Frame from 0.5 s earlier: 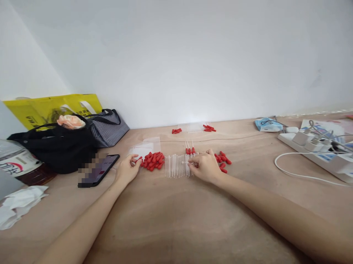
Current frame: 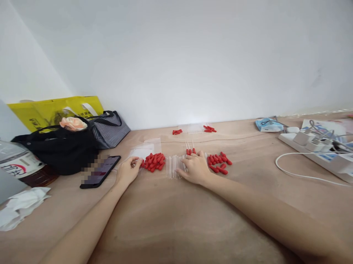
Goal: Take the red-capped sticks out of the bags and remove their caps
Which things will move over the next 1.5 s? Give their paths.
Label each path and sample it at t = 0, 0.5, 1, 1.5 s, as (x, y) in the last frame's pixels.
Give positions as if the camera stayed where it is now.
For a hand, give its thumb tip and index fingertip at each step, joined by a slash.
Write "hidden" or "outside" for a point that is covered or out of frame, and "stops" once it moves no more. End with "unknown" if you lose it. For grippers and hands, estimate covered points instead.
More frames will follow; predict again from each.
red-capped stick: (194, 149) (194, 150) (198, 144) (192, 181)
left hand: (142, 159)/(140, 160) (139, 159)/(138, 159) (157, 168)/(157, 164) (188, 183)/(188, 182)
right hand: (177, 169)/(185, 168) (194, 148)/(195, 147) (195, 140)/(195, 143) (199, 183)/(195, 179)

